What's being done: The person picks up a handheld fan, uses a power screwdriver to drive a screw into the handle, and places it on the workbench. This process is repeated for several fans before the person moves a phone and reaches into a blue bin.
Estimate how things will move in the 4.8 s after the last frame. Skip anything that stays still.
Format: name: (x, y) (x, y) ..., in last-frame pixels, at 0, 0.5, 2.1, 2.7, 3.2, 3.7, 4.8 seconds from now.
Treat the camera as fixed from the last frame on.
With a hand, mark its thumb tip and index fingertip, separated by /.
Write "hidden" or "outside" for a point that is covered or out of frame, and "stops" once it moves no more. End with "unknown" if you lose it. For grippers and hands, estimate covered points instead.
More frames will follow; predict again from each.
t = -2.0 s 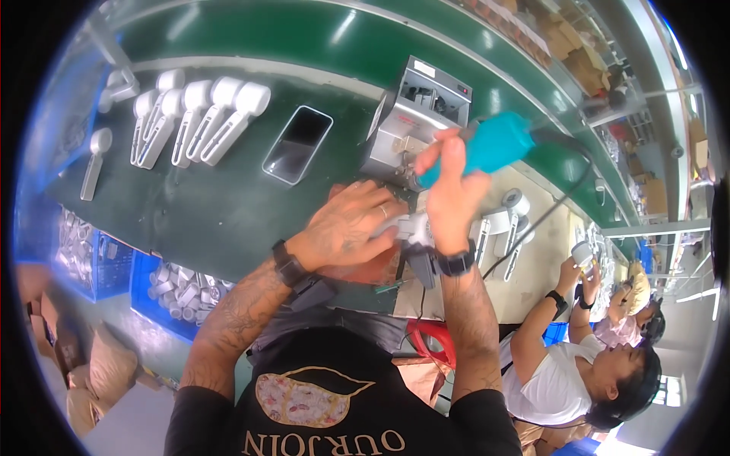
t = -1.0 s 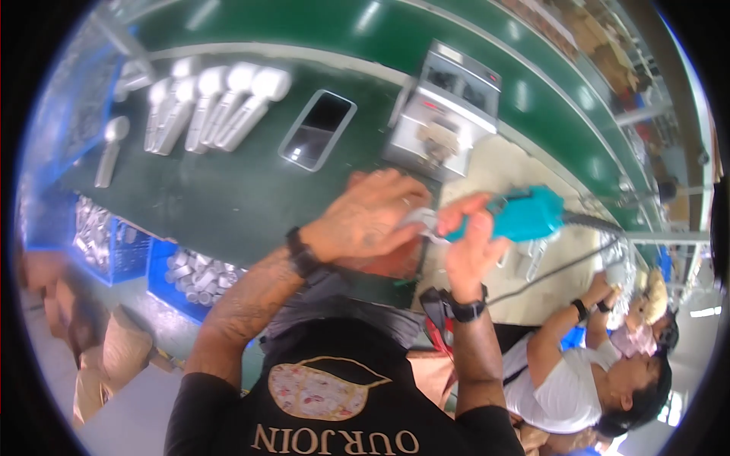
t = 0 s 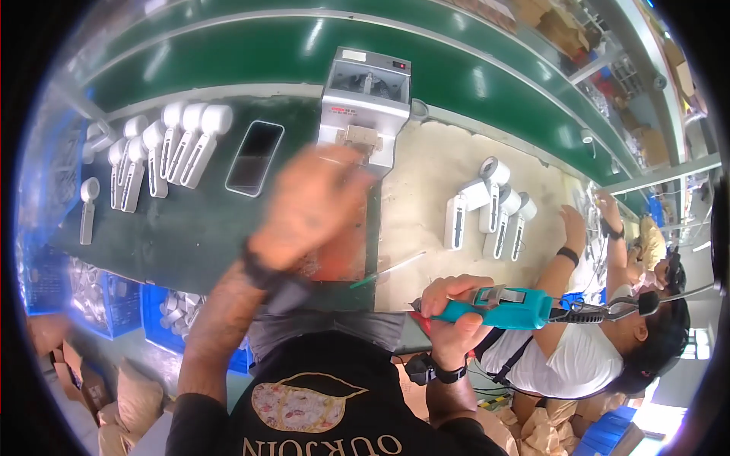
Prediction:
teal power screwdriver: (493, 309) (498, 275) (435, 156) (425, 163) (417, 102) (449, 177) (454, 224)
white handheld fan: (461, 214) (457, 201) (360, 220) (359, 222) (358, 219) (363, 220) (370, 243)
left hand: (358, 180)/(348, 159) (457, 214)/(447, 201) (358, 232)/(359, 201) (361, 235)/(358, 205) (355, 231)/(358, 201) (351, 226)/(360, 200) (351, 253)/(358, 233)
right hand: (478, 328)/(455, 283) (477, 272)/(469, 252) (400, 151)/(391, 146) (391, 163)/(383, 171) (382, 92)/(374, 98) (416, 167)/(402, 160) (452, 232)/(423, 211)

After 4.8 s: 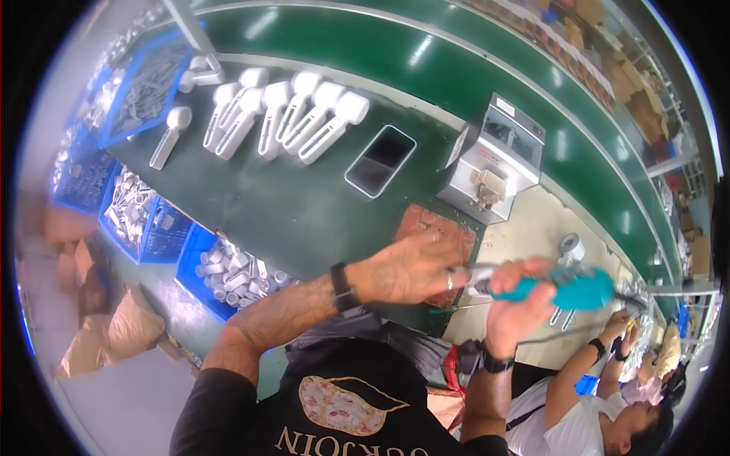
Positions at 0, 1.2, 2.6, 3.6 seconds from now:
teal power screwdriver: (555, 288) (555, 380) (530, 172) (569, 249)
white handheld fan: (470, 279) (344, 127) stops
white handheld fan: (568, 255) (578, 264) (478, 252) (487, 253)
left hand: (449, 282)/(463, 267) (565, 273)/(559, 250) (448, 269)/(464, 244) (461, 267)/(474, 240)
right hand: (556, 295)/(532, 269) (540, 385)/(534, 349) (499, 163)/(492, 171) (543, 239)/(526, 218)

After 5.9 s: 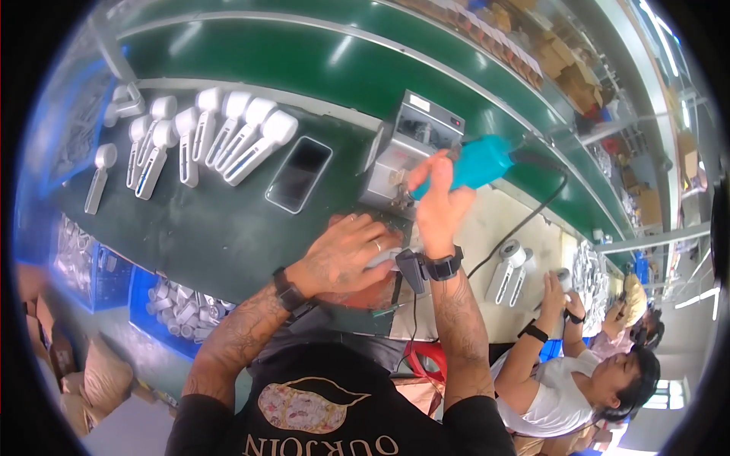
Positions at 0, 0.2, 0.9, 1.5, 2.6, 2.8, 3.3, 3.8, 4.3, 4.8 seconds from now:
teal power screwdriver: (465, 168) (474, 183) (466, 251) (518, 321) (501, 338) (500, 319) (505, 279) (483, 163) (474, 182) (468, 218)
white handheld fan: (388, 258) (396, 255) (389, 255) (296, 224) (120, 183) stops
white handheld fan: hidden hidden hidden (447, 244) (463, 233) (459, 244) (399, 268) (388, 257) stops
left hand: (387, 268)/(400, 244) (384, 258)/(397, 238) (383, 261)/(394, 237) (276, 247)/(270, 227) (466, 249)/(467, 223) (443, 270)/(451, 248) (385, 274)/(392, 258) (388, 266)/(394, 240) (390, 263)/(395, 233) (390, 265)/(393, 234)
right hand: (447, 159)/(434, 160) (452, 175)/(436, 175) (439, 251)/(427, 241) (533, 334)/(500, 295) (487, 350)/(471, 316) (486, 330)/(470, 297) (489, 287)/(462, 249) (461, 151)/(443, 145) (453, 170)/(435, 168) (444, 212)/(431, 205)

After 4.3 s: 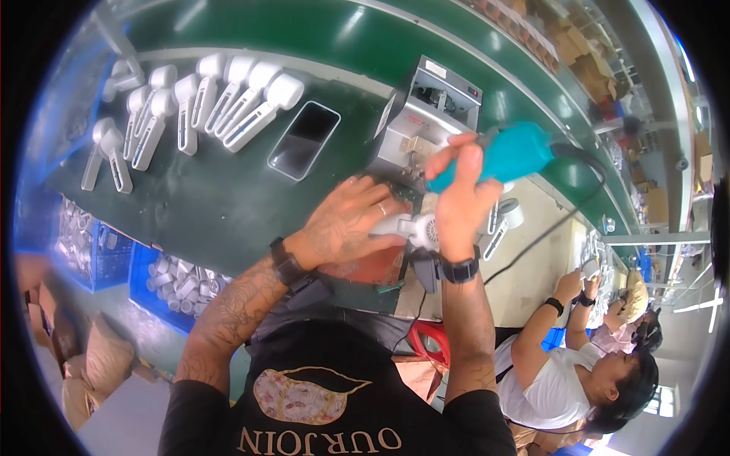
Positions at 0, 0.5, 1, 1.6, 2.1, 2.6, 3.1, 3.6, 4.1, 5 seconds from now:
teal power screwdriver: (494, 158) (485, 197) (482, 185) (482, 147) (493, 221) (484, 221) (530, 313) (506, 304) (511, 337) (531, 199)
white handheld fan: (401, 228) (400, 230) (400, 228) (399, 227) (397, 229) (395, 227) (260, 173) (110, 172) (121, 170) (121, 170)
white handheld fan: (494, 198) (494, 198) (494, 198) (494, 198) (494, 198) (494, 198) (494, 198) (494, 198) (495, 196) (413, 237)
left hand: (398, 241)/(405, 210) (398, 243)/(403, 210) (401, 243)/(394, 212) (396, 239)/(399, 213) (392, 235)/(401, 212) (393, 235)/(403, 209) (248, 212)/(232, 188) (126, 170)/(111, 163) (501, 208)/(482, 181) (398, 241)/(403, 215)
right hand: (472, 144)/(452, 142) (462, 188)/(445, 181) (461, 175)/(443, 174) (461, 138)/(447, 138) (469, 217)/(451, 198) (456, 218)/(442, 211) (543, 324)/(513, 282) (496, 318)/(471, 280) (495, 350)/(479, 307) (520, 189)/(492, 169)

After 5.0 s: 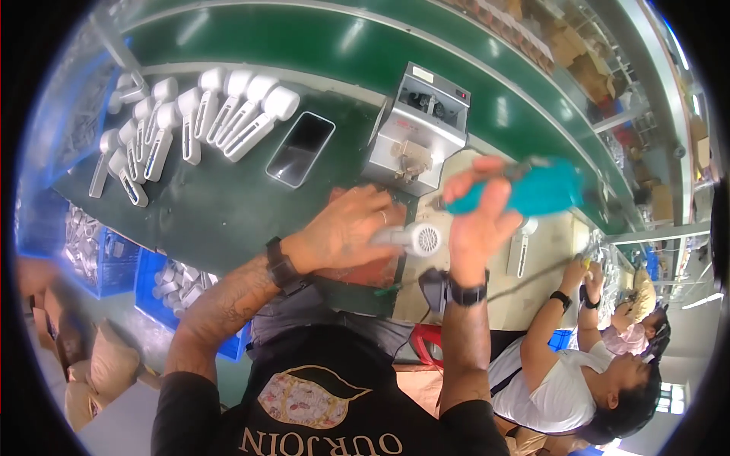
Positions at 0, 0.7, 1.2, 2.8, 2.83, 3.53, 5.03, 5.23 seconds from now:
teal power screwdriver: (517, 192) (485, 179) (473, 198) (479, 226) (479, 227) (521, 290) (514, 282) (519, 257)
white handheld fan: (406, 238) (399, 233) (394, 237) (395, 233) (396, 233) (363, 251) (176, 171) (176, 171)
white handheld fan: (496, 231) (496, 231) (496, 231) hidden hidden hidden (428, 233) (400, 240)
left hand: (392, 243)/(396, 217) (395, 246)/(398, 216) (396, 249)/(394, 221) (388, 238)/(400, 214) (388, 238)/(401, 214) (344, 262)/(343, 242) (418, 247)/(423, 229) (390, 243)/(398, 221)
right hand: (503, 182)/(477, 164) (456, 164)/(439, 161) (448, 191)/(433, 191) (456, 218)/(441, 207) (454, 222)/(440, 210) (542, 302)/(504, 266) (511, 292)/(490, 256) (511, 262)/(476, 219)

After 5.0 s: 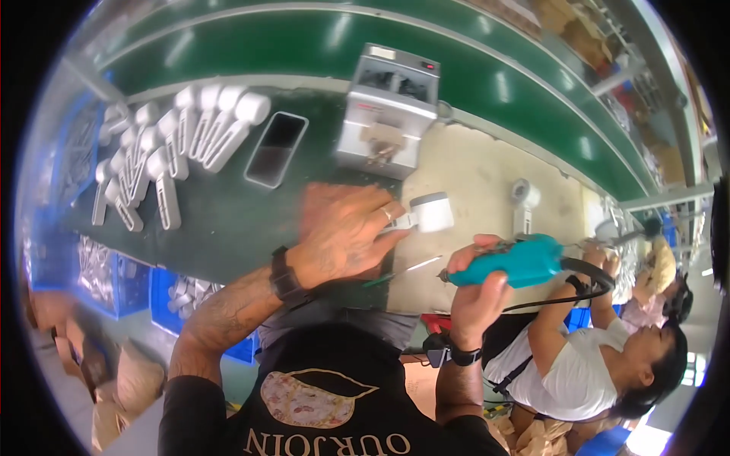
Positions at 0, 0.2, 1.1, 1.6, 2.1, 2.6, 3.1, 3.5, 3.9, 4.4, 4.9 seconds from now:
teal power screwdriver: (508, 263) (501, 235) (457, 164) (445, 171) (457, 115) (463, 155) (450, 193) (452, 197) (478, 238) (508, 290) (507, 325)
white handheld fan: (408, 218) (368, 227) (362, 218) (358, 216) (362, 216) (359, 218) (355, 216) (359, 214) (346, 270) (143, 207) (145, 228)
left hand: (401, 234)/(403, 215) (370, 233)/(376, 209) (375, 234)/(377, 203) (377, 235)/(375, 203) (377, 235)/(378, 202) (370, 226)/(378, 199) (367, 224)/(378, 201) (367, 222)/(375, 200) (362, 265)/(368, 245) (155, 221)/(144, 210) (510, 209)/(493, 190)
right hand: (501, 276)/(480, 236) (489, 241)/(452, 197) (426, 154)/(414, 147) (414, 166)/(402, 169) (421, 103)/(410, 106) (432, 143)/(414, 141) (424, 194)/(413, 181) (418, 200)/(412, 194) (480, 241)/(441, 215) (506, 305)/(471, 257) (487, 347)/(471, 298)

